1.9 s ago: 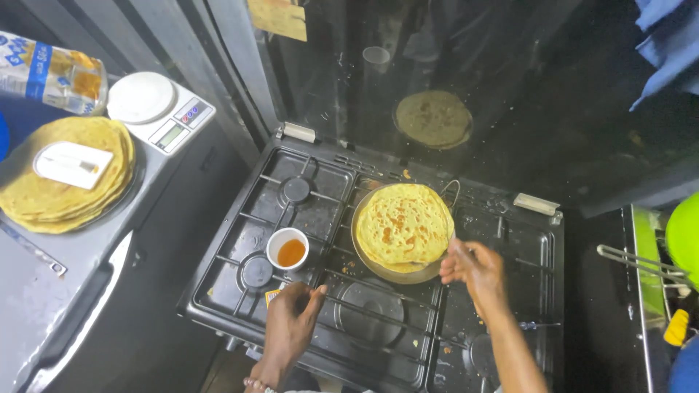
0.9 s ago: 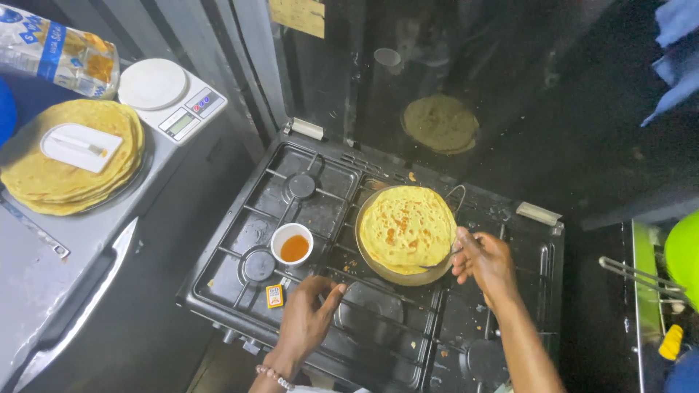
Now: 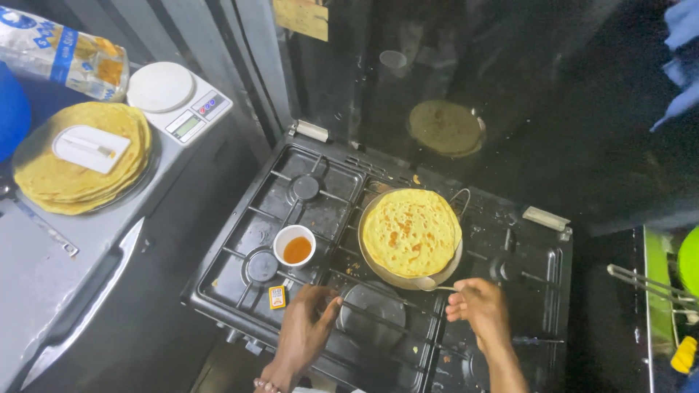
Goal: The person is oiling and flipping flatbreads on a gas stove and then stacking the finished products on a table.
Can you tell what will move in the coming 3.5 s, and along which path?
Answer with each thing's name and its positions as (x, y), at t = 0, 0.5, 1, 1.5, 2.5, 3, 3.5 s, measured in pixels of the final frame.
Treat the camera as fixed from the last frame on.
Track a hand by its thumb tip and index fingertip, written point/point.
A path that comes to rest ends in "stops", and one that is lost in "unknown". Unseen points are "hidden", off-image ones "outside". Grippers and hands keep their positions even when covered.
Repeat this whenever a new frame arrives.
metal spoon: (441, 287) (430, 249) (431, 250) (461, 227) (466, 242) (375, 272) (195, 250)
yellow flatbread with brown spots: (412, 233) (408, 218) (407, 222) (411, 229) (414, 234) stops
left hand: (340, 297)/(336, 300) (343, 299)/(338, 303) (335, 300)/(333, 303) (382, 295)/(373, 274) (403, 292)/(389, 271) (381, 284)/(388, 295) (204, 257)/(212, 267)
right hand: (460, 286)/(452, 285) (448, 233)/(441, 242) (453, 221)/(449, 237) (482, 250)/(472, 231) (481, 265)/(475, 247) (397, 301)/(390, 293) (280, 252)/(282, 252)

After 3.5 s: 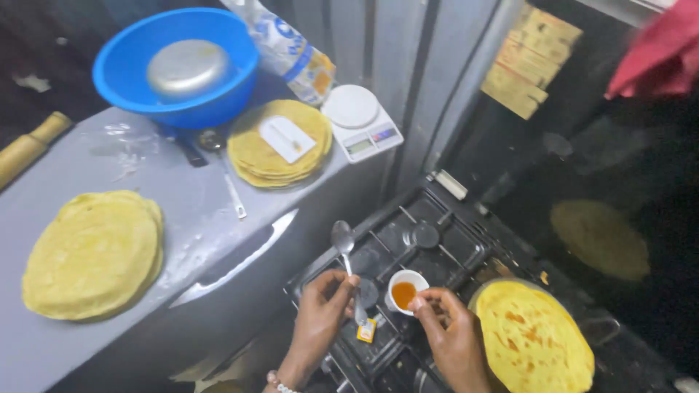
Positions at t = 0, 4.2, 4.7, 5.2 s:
metal spoon: (349, 267) (265, 157) stops
white plastic press with handle: (287, 139) (489, 338) (485, 336) (490, 340)
right hand: (417, 304)/(416, 303) (497, 341)/(498, 329) (496, 336)/(497, 322) (500, 336)/(502, 326)

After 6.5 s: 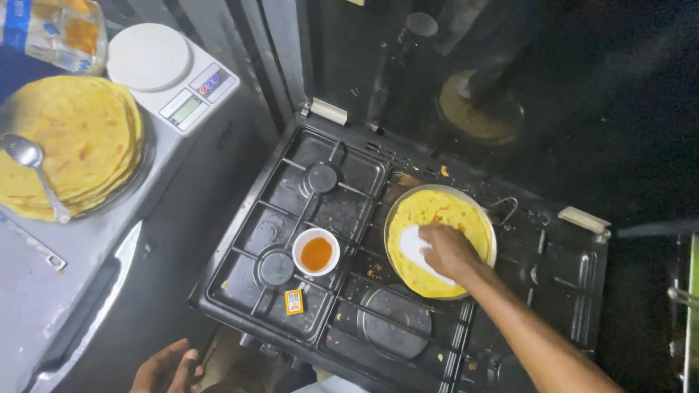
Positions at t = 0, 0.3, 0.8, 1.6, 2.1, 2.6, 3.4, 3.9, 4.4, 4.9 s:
white plastic press with handle: (422, 251) (416, 236) (416, 237) (412, 236) (413, 253) (421, 257) (414, 255) (449, 242) (380, 249) (32, 299)
left hand: (194, 348)/(186, 341) (201, 341)/(196, 336) (208, 337)/(202, 331) (219, 342)/(211, 336) (222, 349)/(216, 340) (213, 361)/(207, 352) (218, 357)/(211, 346) (223, 356)/(216, 346) (265, 341)/(262, 327) (62, 311)/(71, 310)
right hand: (424, 247)/(423, 238) (419, 228)/(424, 220) (419, 233)/(424, 226) (414, 236)/(415, 219) (417, 251)/(416, 233) (435, 259)/(425, 256) (420, 253)/(419, 245) (454, 242)/(454, 232) (382, 248)/(387, 243) (67, 311)/(36, 313)

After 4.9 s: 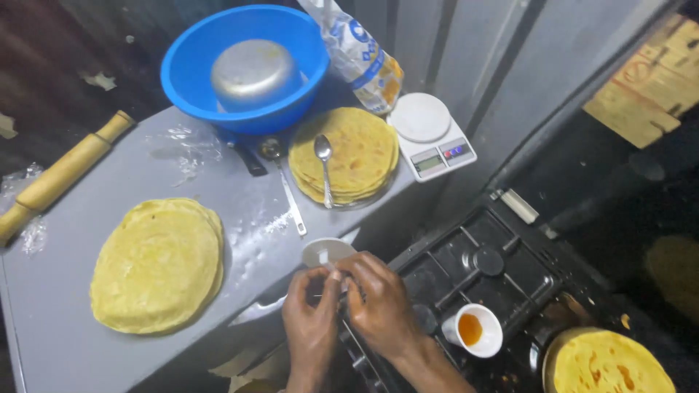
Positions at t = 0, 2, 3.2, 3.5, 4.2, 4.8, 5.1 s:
metal spoon: (325, 168) outside outside outside outside outside outside
yellow flatbread with brown spots: (612, 373) (612, 373) (640, 384) outside (606, 390) (606, 390) (603, 383)
right hand: (351, 278)/(336, 269) outside outside outside outside outside outside

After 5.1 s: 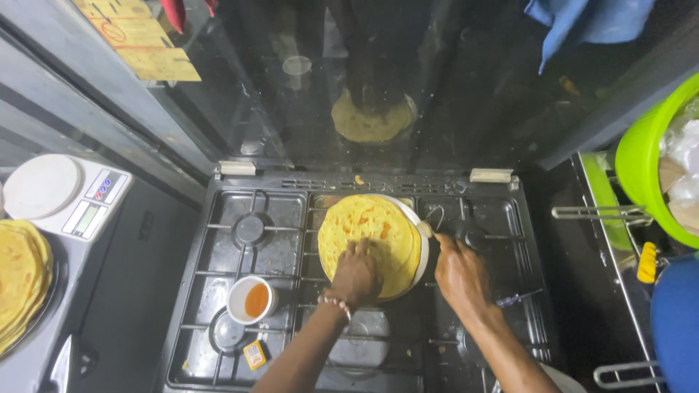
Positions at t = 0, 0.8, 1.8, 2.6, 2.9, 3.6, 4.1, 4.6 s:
metal spoon: (431, 234) (407, 277) (437, 248) (422, 260) (421, 260) (447, 262) (449, 268) (424, 268)
yellow flatbread with brown spots: (368, 242) (366, 241) (367, 240) (367, 236) (369, 235) (391, 199) (376, 244) (372, 241)
left hand: (378, 278)/(374, 261) (377, 269)/(378, 254) (337, 315)/(340, 306) (388, 271)/(379, 258) (387, 262)/(382, 248) (373, 210)/(370, 204) (356, 273)/(350, 248) (366, 295)/(375, 267)
right hand: (443, 255)/(436, 243) (407, 284)/(405, 285) (452, 279)/(446, 262) (440, 266)/(428, 257) (440, 263)/(428, 256) (475, 271)/(461, 263) (471, 284)/(457, 273) (440, 273)/(431, 267)

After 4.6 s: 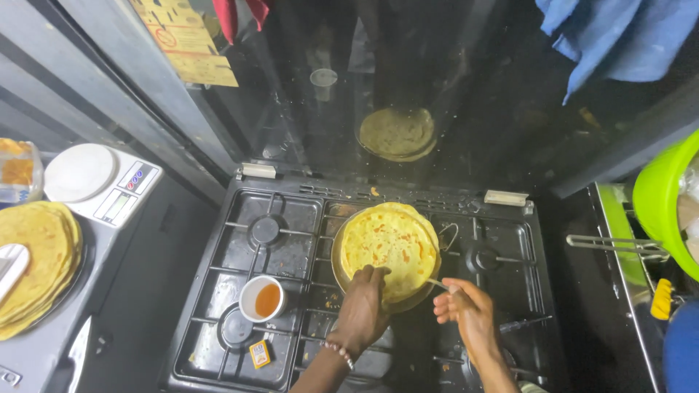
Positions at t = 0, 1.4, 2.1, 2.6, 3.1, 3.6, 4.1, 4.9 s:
metal spoon: (436, 283) (419, 291) (455, 292) (443, 290) (416, 304) (416, 283) (446, 299) (450, 284)
yellow flatbread: hidden (395, 289) hidden hidden hidden (379, 287) hidden hidden
left hand: (376, 303)/(388, 277) (356, 301)/(356, 286) (344, 309)/(344, 299) (345, 312)/(345, 306) (344, 314)/(346, 307) (347, 316)/(350, 310) (340, 318)/(340, 309) (369, 310)/(363, 296)
right hand: (452, 288)/(443, 283) (424, 288)/(417, 282) (464, 303)/(461, 300) (451, 284)/(448, 292) (434, 309)/(426, 306) (428, 280)/(422, 278) (462, 301)/(455, 300) (453, 293)/(451, 288)

